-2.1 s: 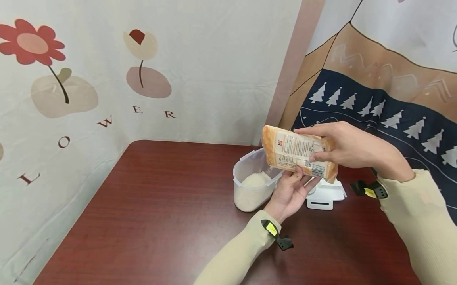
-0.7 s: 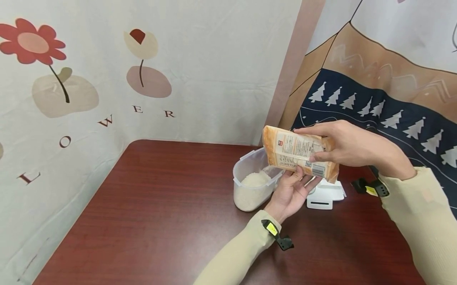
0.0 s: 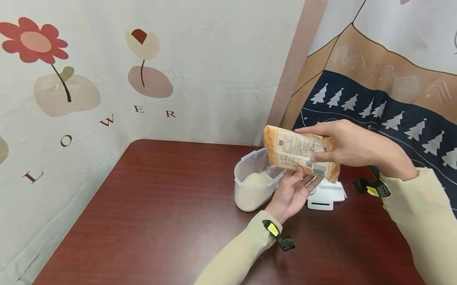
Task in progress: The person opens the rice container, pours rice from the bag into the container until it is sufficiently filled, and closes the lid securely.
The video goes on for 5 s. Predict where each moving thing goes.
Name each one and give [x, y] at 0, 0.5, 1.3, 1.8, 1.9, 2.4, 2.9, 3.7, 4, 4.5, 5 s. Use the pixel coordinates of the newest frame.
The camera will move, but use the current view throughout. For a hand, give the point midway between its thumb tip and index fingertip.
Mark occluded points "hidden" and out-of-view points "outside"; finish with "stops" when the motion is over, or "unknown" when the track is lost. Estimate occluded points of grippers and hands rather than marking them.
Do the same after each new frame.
right hand: [299, 148] [299, 147] [312, 142] [319, 146] [318, 146] [317, 145] [317, 145] [314, 143] [314, 142] [315, 141] [315, 136]

